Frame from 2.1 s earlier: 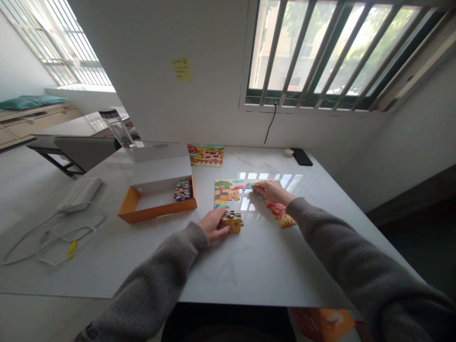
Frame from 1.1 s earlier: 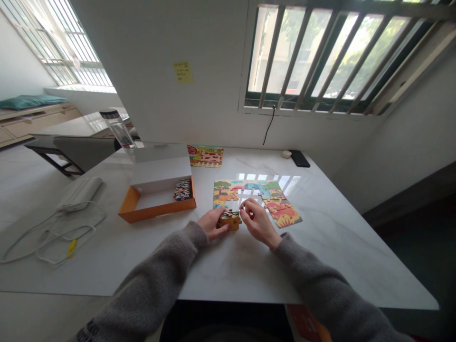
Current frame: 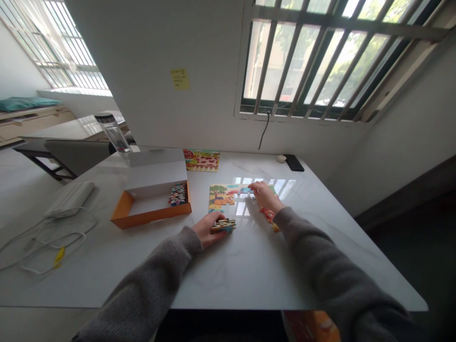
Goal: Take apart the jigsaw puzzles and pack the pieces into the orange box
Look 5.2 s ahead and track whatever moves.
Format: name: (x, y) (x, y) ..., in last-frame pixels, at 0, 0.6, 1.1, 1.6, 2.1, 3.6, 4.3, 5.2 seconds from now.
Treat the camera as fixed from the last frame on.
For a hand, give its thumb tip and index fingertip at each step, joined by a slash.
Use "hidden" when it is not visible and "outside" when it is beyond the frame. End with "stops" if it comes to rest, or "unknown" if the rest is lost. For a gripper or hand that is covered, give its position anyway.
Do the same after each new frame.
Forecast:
stack of jigsaw pieces: (224, 225) (220, 221) (220, 221) (221, 223) (220, 223) (203, 224) (211, 220) (220, 223)
blue jigsaw piece: (246, 190) (242, 188) (242, 188) (239, 198) (221, 225) hidden hidden hidden
orange and blue jigsaw piece: (216, 207) (216, 207) (216, 207) (216, 207) (216, 207) (214, 202) (214, 224) hidden
left hand: (225, 232)/(224, 224) (220, 228)/(221, 216) (220, 228)/(222, 217) (217, 232)/(222, 218) (217, 240)/(222, 218) (202, 234)/(203, 224) (214, 233)/(213, 213) (221, 233)/(220, 219)
right hand: (256, 189)/(248, 189) (245, 185)/(242, 184) (247, 185)/(241, 187) (245, 194)/(245, 195) (230, 227)/(229, 223) (214, 203)/(209, 196) (226, 233)/(213, 227) (227, 232)/(221, 212)

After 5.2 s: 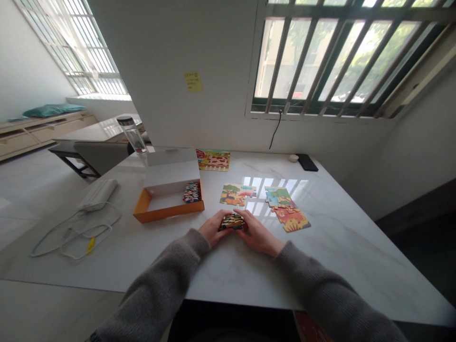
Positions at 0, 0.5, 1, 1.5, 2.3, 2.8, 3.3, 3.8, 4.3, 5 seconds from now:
stack of jigsaw pieces: (232, 221) (251, 220) (250, 220) (251, 220) (253, 219) (251, 213) (246, 214) (237, 217) stops
tree-trunk jigsaw piece: (227, 197) (228, 196) hidden hidden (232, 202) (231, 209) (237, 213) hidden hidden hidden
left hand: (234, 230)/(233, 217) (227, 209)/(233, 198) (233, 205)/(236, 200) (232, 197)/(236, 196) (245, 217)/(252, 201) (230, 209)/(232, 205) (241, 223)/(241, 208) (238, 224)/(237, 213) (239, 225)/(237, 213) (239, 223)/(237, 210)
right hand: (240, 230)/(234, 210) (254, 223)/(251, 215) (253, 225)/(251, 214) (254, 224)/(251, 215) (251, 218)/(248, 210) (253, 215)/(253, 207) (253, 218)/(250, 210) (253, 206)/(249, 197) (245, 201)/(238, 199) (250, 195)/(252, 196)

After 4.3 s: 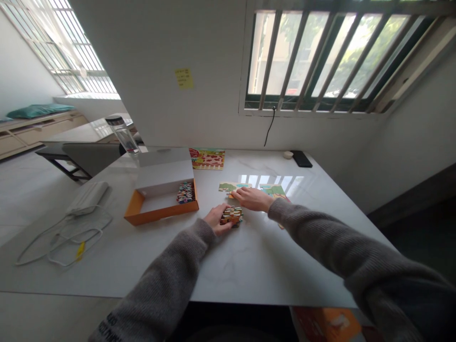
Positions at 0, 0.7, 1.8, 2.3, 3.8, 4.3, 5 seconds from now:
orange jigsaw piece: (235, 197) (241, 194) (238, 216) hidden hidden hidden hidden
red and pale blue jigsaw piece: (245, 189) (245, 189) (245, 189) (245, 187) (239, 216) hidden hidden
treetop jigsaw piece: (231, 187) (231, 187) (231, 187) (231, 187) (231, 187) (235, 191) (246, 196)
pale green jigsaw piece: (223, 187) (223, 187) (223, 187) (223, 187) (223, 187) (226, 187) (239, 187)
right hand: (240, 199)/(233, 197) (245, 193)/(246, 194) (244, 217)/(241, 215) (245, 191)/(244, 182) (246, 223)/(251, 223) (234, 194)/(236, 186) (249, 192)/(247, 190)

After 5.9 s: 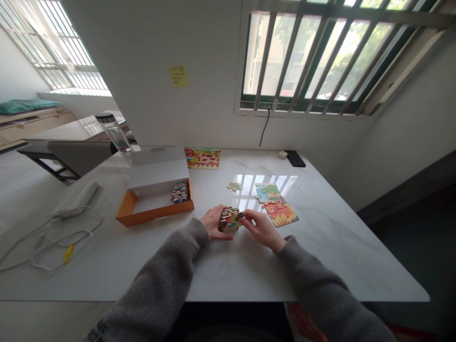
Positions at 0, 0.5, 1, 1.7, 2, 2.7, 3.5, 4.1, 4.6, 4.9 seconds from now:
stack of jigsaw pieces: (228, 219) (231, 219) (231, 219) (231, 218) (231, 219) (230, 219) (227, 214) (227, 213) (226, 211) (225, 209)
blue and orange jigsaw piece: (262, 197) (262, 197) (260, 195) (263, 198) (261, 199) (240, 200) (236, 213) hidden hidden hidden
green and blue jigsaw piece: (261, 188) (261, 188) (258, 187) (261, 189) (263, 192) (251, 199) (238, 207) (238, 205) (241, 207) (239, 217)
left hand: (232, 239)/(231, 211) (231, 228)/(231, 213) (231, 228)/(231, 213) (231, 228)/(232, 213) (231, 228)/(232, 213) (231, 228)/(232, 214) (228, 225)/(228, 209) (229, 225)/(227, 209) (227, 220)/(225, 207) (228, 218)/(225, 205)
right hand: (242, 219)/(245, 224) (265, 200)/(262, 201) (263, 188)/(256, 183) (265, 192)/(258, 187) (262, 188)/(262, 187) (257, 193)/(261, 196) (243, 216)/(242, 214) (244, 210)/(244, 209) (246, 204)/(249, 204) (244, 211)/(242, 213)

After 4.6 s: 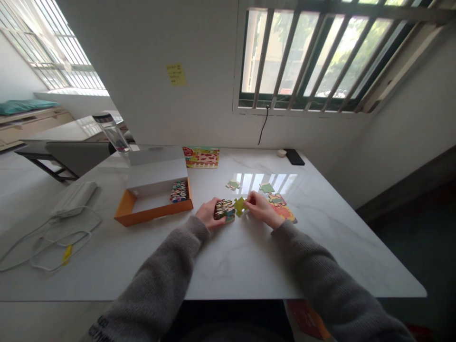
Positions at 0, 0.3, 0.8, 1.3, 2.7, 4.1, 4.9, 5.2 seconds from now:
green and blue jigsaw piece: (239, 205) (237, 215) (229, 215) hidden hidden hidden hidden hidden
green corner jigsaw piece: (266, 188) (266, 188) (266, 188) (266, 188) (266, 188) (235, 206) (231, 213) hidden
right hand: (245, 202)/(248, 202) (243, 209)/(240, 211) (235, 212)/(233, 211) (231, 218)/(229, 199) (268, 193)/(266, 187) (240, 210)/(244, 219) (237, 217)/(235, 208) (268, 200)/(259, 198)

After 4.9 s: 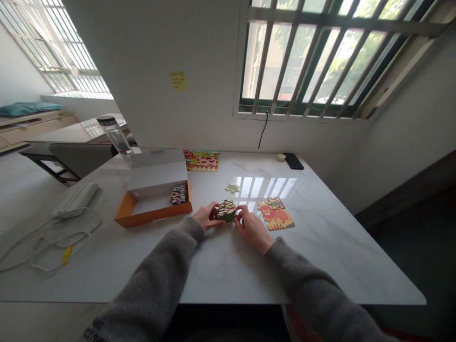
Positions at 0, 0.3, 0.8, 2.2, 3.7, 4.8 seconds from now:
red jigsaw piece: (266, 210) (266, 210) (264, 209) (231, 217) hidden hidden
multicoloured edge jigsaw piece: (276, 203) (276, 203) (276, 203) (276, 203) (235, 212) hidden
right hand: (236, 220)/(234, 212) (266, 204)/(258, 202) (264, 206)/(261, 206) (237, 218)/(239, 216) (242, 214)/(242, 209) (236, 194)/(238, 192)

